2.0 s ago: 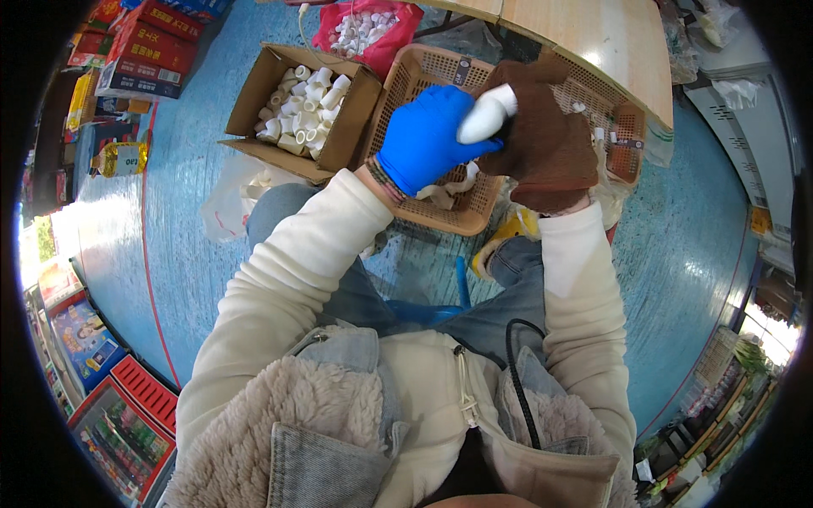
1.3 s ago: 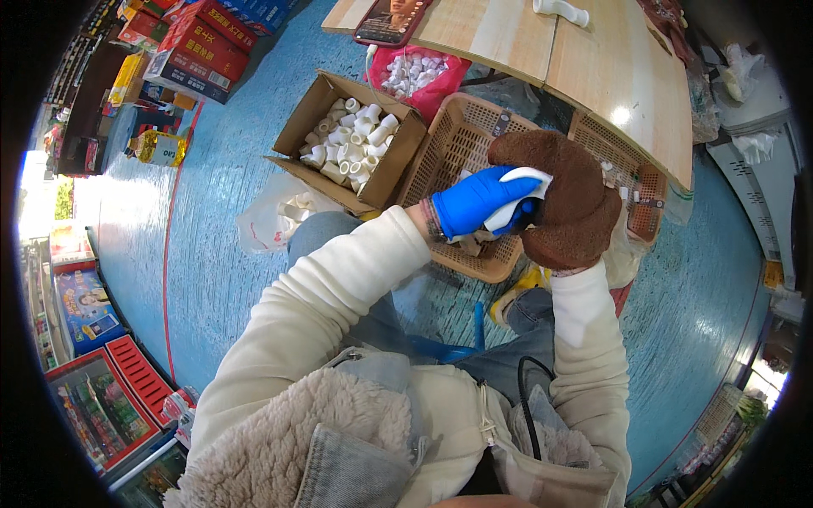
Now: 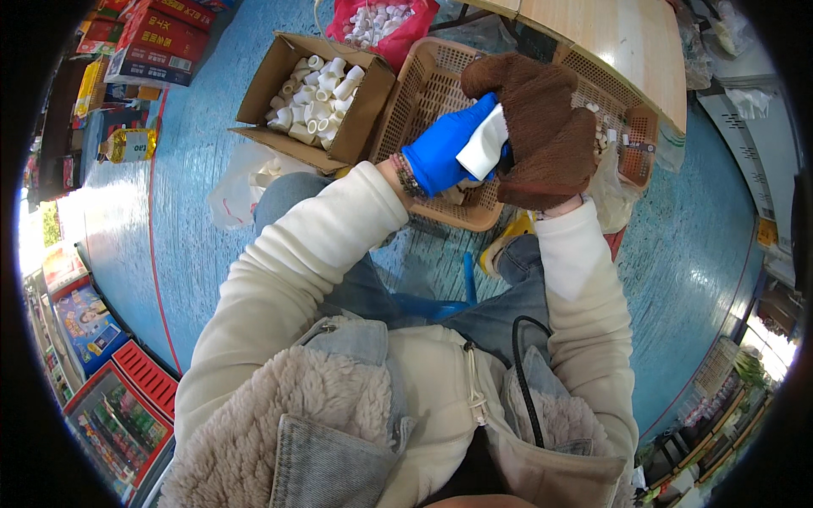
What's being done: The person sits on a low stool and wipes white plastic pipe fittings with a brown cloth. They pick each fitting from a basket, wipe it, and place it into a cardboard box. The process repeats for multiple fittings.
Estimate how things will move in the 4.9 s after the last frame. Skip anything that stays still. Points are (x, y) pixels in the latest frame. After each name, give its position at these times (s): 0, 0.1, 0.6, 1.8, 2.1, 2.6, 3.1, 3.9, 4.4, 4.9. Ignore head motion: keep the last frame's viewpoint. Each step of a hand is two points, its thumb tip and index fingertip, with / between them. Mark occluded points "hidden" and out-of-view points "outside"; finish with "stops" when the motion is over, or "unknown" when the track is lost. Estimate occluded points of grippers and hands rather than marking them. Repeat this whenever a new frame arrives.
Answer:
brown cloth: (541, 130) (533, 129) (522, 132) (513, 142) (522, 147) (519, 131) (499, 124) (502, 125) (527, 119) (513, 142)
white curved pipe fitting: (486, 140) (477, 132) (477, 149) (460, 75) (479, 82) (419, 65) (419, 66) (420, 61) (468, 96) (459, 133)
left hand: (493, 121)/(505, 105) (480, 102)/(497, 96) (473, 99)/(494, 101) (484, 75)/(482, 63) (513, 111)/(498, 67) (402, 36)/(427, 36) (398, 35)/(421, 34) (423, 37)/(431, 34) (474, 120)/(466, 85) (468, 155)/(471, 144)
right hand: (495, 148)/(507, 95) (487, 151)/(509, 90) (486, 143)/(504, 83) (474, 139)/(489, 86) (470, 143)/(498, 78) (490, 115)/(496, 85) (455, 130)/(470, 69) (462, 140)/(472, 76) (498, 146)/(497, 95) (484, 164)/(485, 116)

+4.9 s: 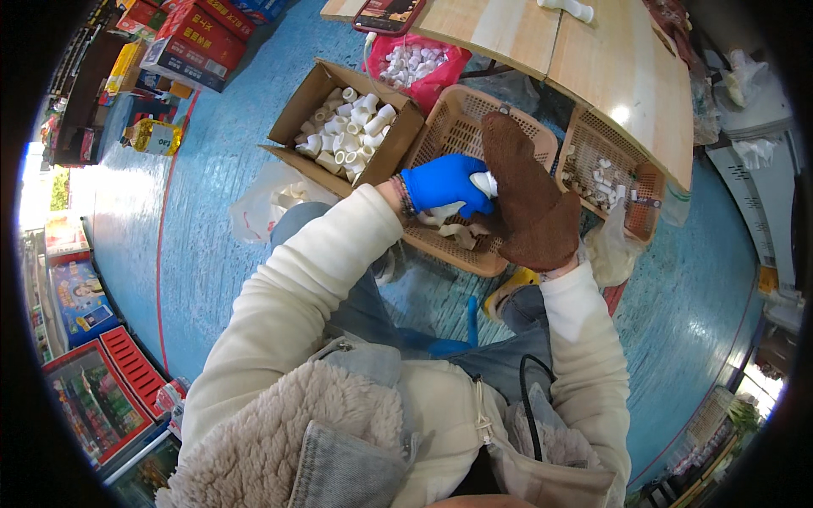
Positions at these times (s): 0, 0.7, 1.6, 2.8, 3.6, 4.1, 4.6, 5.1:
brown cloth: (531, 197) (561, 186) (525, 186) (574, 205) (610, 229) (608, 223) (571, 212) (580, 200)
white curved pipe fitting: (483, 184) (485, 177) (515, 187) hidden hidden hidden hidden hidden
white curved pipe fitting: (457, 232) (457, 232) (457, 232) (457, 232) (457, 238) (443, 223) (528, 166) (573, 186)
left hand: (489, 206)/(492, 195) (499, 208)/(502, 171) (530, 209)/(529, 186) (373, 137)/(390, 116) (438, 238)/(437, 231) (450, 222)/(443, 209) (493, 183)/(491, 145) (497, 162)/(496, 140)
right hand: (502, 215)/(507, 172) (524, 199)/(534, 152) (500, 205)/(502, 171) (542, 201)/(541, 190) (587, 246)/(597, 211) (576, 231)/(590, 198) (533, 197)/(558, 165) (592, 172)/(581, 134)

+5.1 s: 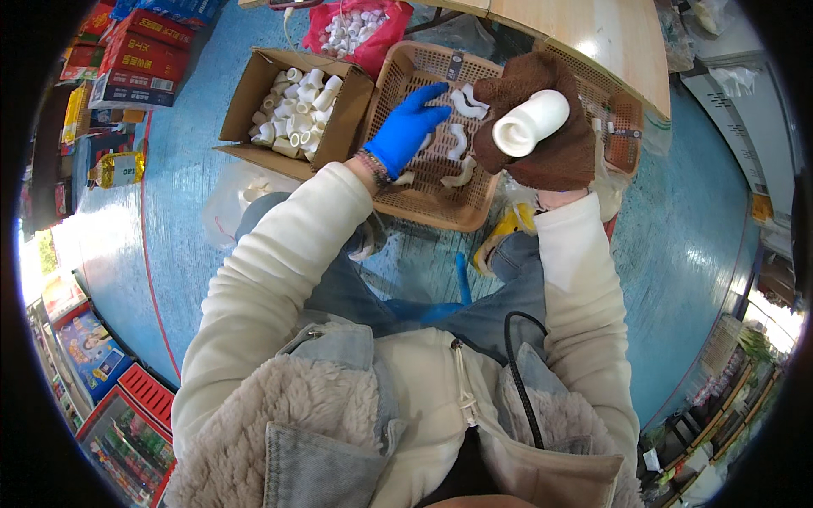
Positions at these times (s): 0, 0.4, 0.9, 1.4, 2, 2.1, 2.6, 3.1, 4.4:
brown cloth: (546, 137) (534, 129) (534, 127) (528, 131) (518, 139) (511, 146) (527, 140) (514, 141) (504, 151)
white curved pipe fitting: (532, 122) (516, 93) (510, 114) hidden hidden hidden (462, 122) (460, 176) (494, 109)
left hand: (450, 111)/(447, 89) (441, 84)/(455, 78) (450, 115)/(469, 105) (491, 124)/(479, 95) (478, 131)/(465, 101) (483, 146)/(471, 107) (471, 137)/(480, 104) (478, 128)/(487, 104) (466, 103)/(465, 83)
right hand: (555, 104)/(536, 64) (506, 115)/(535, 72) (473, 140)/(494, 70) (475, 128)/(499, 84) (463, 151)/(481, 96) (460, 150)/(471, 93) (482, 155)/(494, 87) (470, 147)/(478, 93) (477, 126)/(495, 74)

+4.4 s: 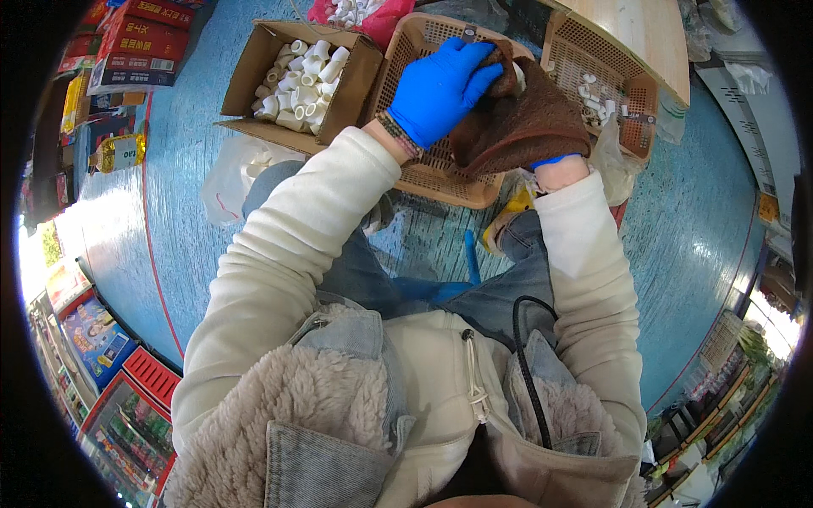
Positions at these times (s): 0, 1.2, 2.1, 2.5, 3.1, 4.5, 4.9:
brown cloth: (523, 124) (543, 108) (548, 115) (567, 100) (574, 96) (557, 92) (514, 127)
white curved pipe fitting: (516, 79) (473, 79) (508, 78) (514, 38) (506, 35) (450, 24) (498, 48)
left hand: (484, 73)/(483, 52) (459, 84)/(466, 57) (479, 94)/(490, 40) (466, 54)/(471, 39) (475, 62)/(470, 45) (439, 36)/(458, 25) (473, 62)/(489, 44)
right hand: (496, 97)/(516, 44) (520, 131)/(515, 79) (502, 95)/(521, 58) (514, 78)/(548, 38) (512, 88)/(565, 18) (509, 100)/(517, 28) (474, 130)/(478, 92)

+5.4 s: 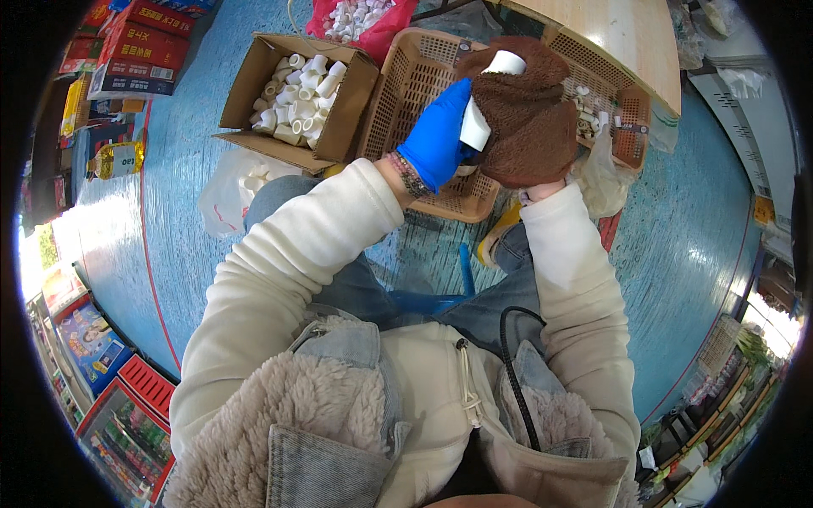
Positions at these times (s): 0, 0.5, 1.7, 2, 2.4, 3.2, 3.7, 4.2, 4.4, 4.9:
brown cloth: (523, 121) (509, 148) (548, 100) (520, 116) (506, 113) (504, 131) (493, 126) (529, 129) (562, 125) (525, 141)
white curved pipe fitting: (483, 104) (488, 76) (447, 58) (461, 88) (394, 34) (409, 31) (401, 51) (431, 61) (435, 76) (465, 98)
left hand: (482, 102)/(490, 84) (468, 78)/(472, 54) (428, 52)/(472, 55) (480, 118)/(482, 81) (389, 29)/(415, 31) (404, 37)/(407, 26) (415, 53)/(425, 49) (431, 63)/(426, 35) (435, 88)/(432, 58) (464, 113)/(465, 91)
right hand: (479, 129)/(494, 82) (467, 148)/(468, 99) (497, 135)/(512, 87) (479, 143)/(477, 109) (479, 137)/(478, 87) (449, 121)/(452, 85) (460, 124)/(464, 92) (508, 115)/(507, 88) (525, 105)/(529, 79) (504, 135)/(492, 99)

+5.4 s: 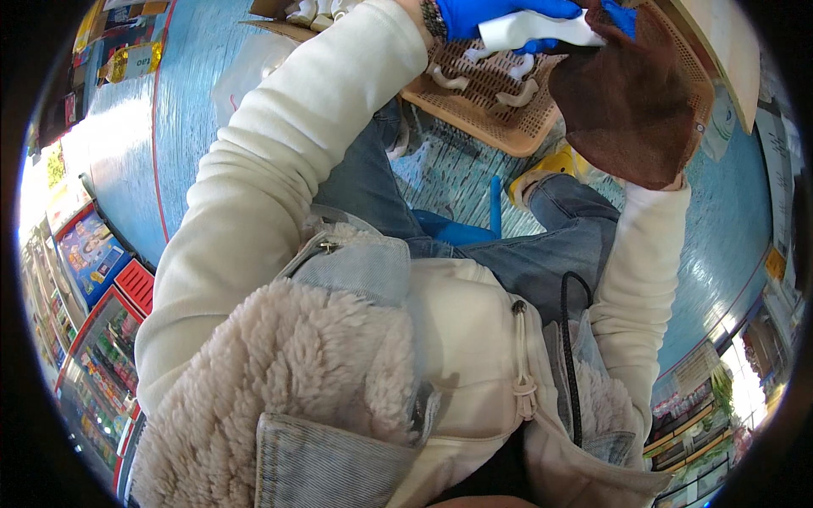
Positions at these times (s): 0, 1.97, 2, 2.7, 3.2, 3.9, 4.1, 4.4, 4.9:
brown cloth: (625, 104) (684, 90) (685, 92) (681, 119) (693, 150) (686, 132) (684, 120) (675, 97) (626, 42)
white curved pipe fitting: (518, 97) (518, 97) (518, 97) (518, 97) (518, 97) (525, 86) (476, 110) outside outside
right hand: (590, 80)/(594, 36) (666, 60)/(673, 49) (664, 59)/(672, 48) (680, 93)/(686, 80) (678, 136)/(685, 119) (672, 120)/(680, 97) (679, 111)/(688, 89) (648, 79)/(651, 48) (585, 27)/outside

